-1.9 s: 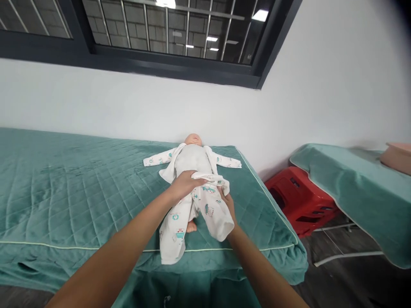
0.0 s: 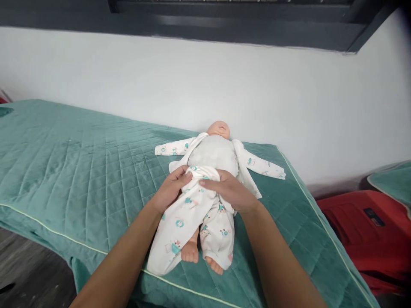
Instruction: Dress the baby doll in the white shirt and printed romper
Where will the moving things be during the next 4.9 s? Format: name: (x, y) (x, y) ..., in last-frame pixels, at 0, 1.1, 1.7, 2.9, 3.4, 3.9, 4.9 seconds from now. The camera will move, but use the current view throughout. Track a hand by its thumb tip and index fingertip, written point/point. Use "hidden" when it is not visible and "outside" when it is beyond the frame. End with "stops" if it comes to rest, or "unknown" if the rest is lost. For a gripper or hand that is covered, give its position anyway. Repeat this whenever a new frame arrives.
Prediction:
printed white romper pants: (194, 214) (202, 217) (211, 254) (201, 246) (198, 224) (201, 212) (204, 218)
left hand: (194, 174)/(194, 176) (196, 182)/(196, 183) (193, 274)/(190, 260) (180, 224)/(176, 224) (179, 184)/(183, 180) (186, 168)/(188, 164) (185, 174)/(192, 172)
right hand: (200, 181)/(195, 179) (205, 179)/(203, 176) (202, 210)/(199, 208) (197, 217)/(201, 212) (203, 207)/(198, 203) (210, 186)/(207, 186) (219, 190)/(219, 192)

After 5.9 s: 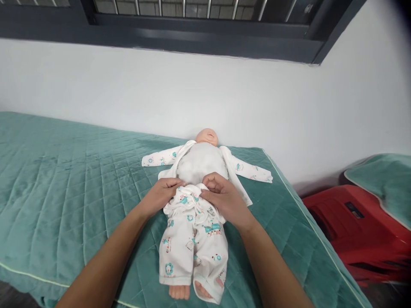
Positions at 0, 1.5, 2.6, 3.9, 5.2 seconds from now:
printed white romper pants: (194, 231) (196, 214) (200, 207) (197, 206) (196, 208)
left hand: (186, 185)/(182, 194) (185, 171)/(180, 173) unknown
right hand: (200, 190)/(204, 189) (224, 178)/(227, 179) (226, 182)/(220, 179) (226, 180)/(223, 182) (224, 179)/(223, 174)

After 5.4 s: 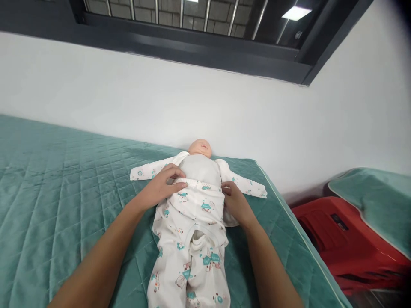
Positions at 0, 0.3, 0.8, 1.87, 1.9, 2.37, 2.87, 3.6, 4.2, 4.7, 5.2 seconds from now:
left hand: (186, 183)/(185, 180) (186, 181)/(180, 182) (189, 163)/(185, 166) (172, 181)/(173, 180) (172, 180)/(173, 180) (176, 184)/(181, 185) unknown
right hand: (221, 192)/(219, 189) (219, 186)/(221, 186) (208, 178)/(218, 184) (222, 190)/(220, 186) (222, 189)/(220, 186) (218, 193)/(211, 188) (217, 189)/(212, 181) (213, 191)/(209, 187) (212, 190)/(207, 186) (212, 191)/(207, 181) (212, 192)/(207, 185)

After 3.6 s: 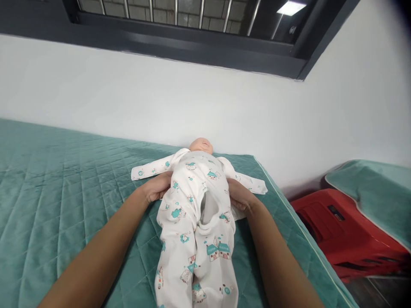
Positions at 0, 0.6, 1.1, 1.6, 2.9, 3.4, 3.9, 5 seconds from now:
left hand: (186, 181)/(188, 178) (188, 171)/(192, 173) unknown
right hand: (214, 185)/(209, 182) (212, 185)/(208, 181) (213, 186)/(207, 177) (213, 187)/(208, 180) (211, 186)/(211, 188) (213, 183)/(211, 185) (220, 177)/(217, 173) (210, 169)/(213, 175)

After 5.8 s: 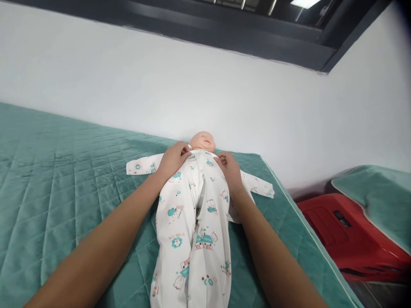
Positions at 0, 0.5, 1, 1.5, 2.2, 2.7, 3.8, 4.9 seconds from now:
printed white romper pants: (195, 221) (193, 226) (190, 241) (192, 236) (185, 253) (188, 247) (189, 242) (192, 243)
left hand: (189, 152)/(189, 153) (177, 161)/(182, 160) (142, 291)/(151, 276) outside outside outside outside (133, 291)/(142, 267)
right hand: (215, 158)/(216, 158) (224, 172)/(217, 164) (224, 298)/(217, 280) outside outside outside outside (239, 273)/(230, 257)

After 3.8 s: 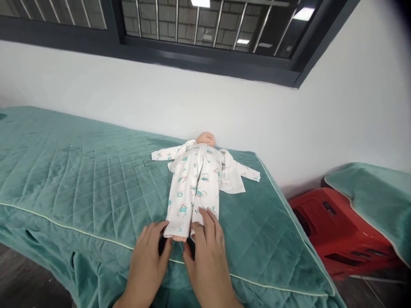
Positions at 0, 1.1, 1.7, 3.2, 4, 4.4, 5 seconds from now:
printed white romper pants: (195, 188) (196, 192) (199, 193) (206, 194) stops
white long-sleeved baby shirt: (229, 167) (229, 167) (229, 167) (229, 167) (229, 167) (230, 169) (219, 164)
left hand: (168, 236)/(169, 224) (163, 214)/(167, 204) (186, 181)/(191, 177) (179, 185)/(188, 188) (176, 170)/(173, 169) (161, 159)/(161, 162) (167, 161)/(166, 161)
right hand: (194, 240)/(187, 227) (223, 207)/(218, 199) (212, 191)/(204, 180) (221, 197)/(215, 194) (231, 177)/(235, 180) (250, 171)/(244, 173) (222, 157)/(221, 160)

